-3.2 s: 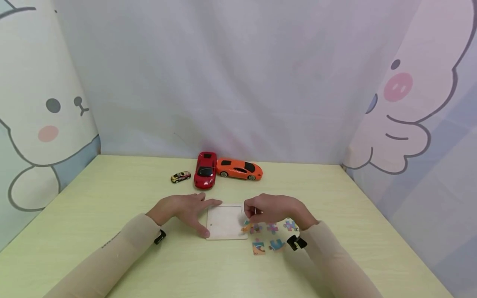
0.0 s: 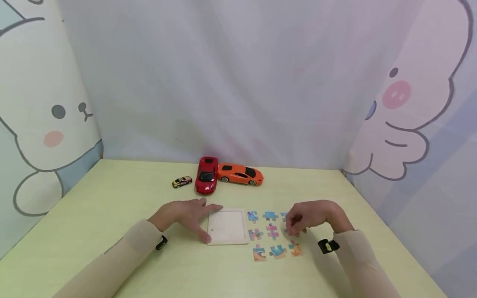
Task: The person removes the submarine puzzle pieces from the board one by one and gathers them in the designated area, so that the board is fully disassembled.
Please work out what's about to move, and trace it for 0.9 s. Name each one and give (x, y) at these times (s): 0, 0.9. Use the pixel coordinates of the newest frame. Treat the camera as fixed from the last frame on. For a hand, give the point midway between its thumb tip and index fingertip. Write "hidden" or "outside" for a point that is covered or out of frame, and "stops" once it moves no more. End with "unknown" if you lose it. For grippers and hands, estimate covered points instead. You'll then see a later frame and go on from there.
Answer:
right hand: (293, 237) (283, 216)

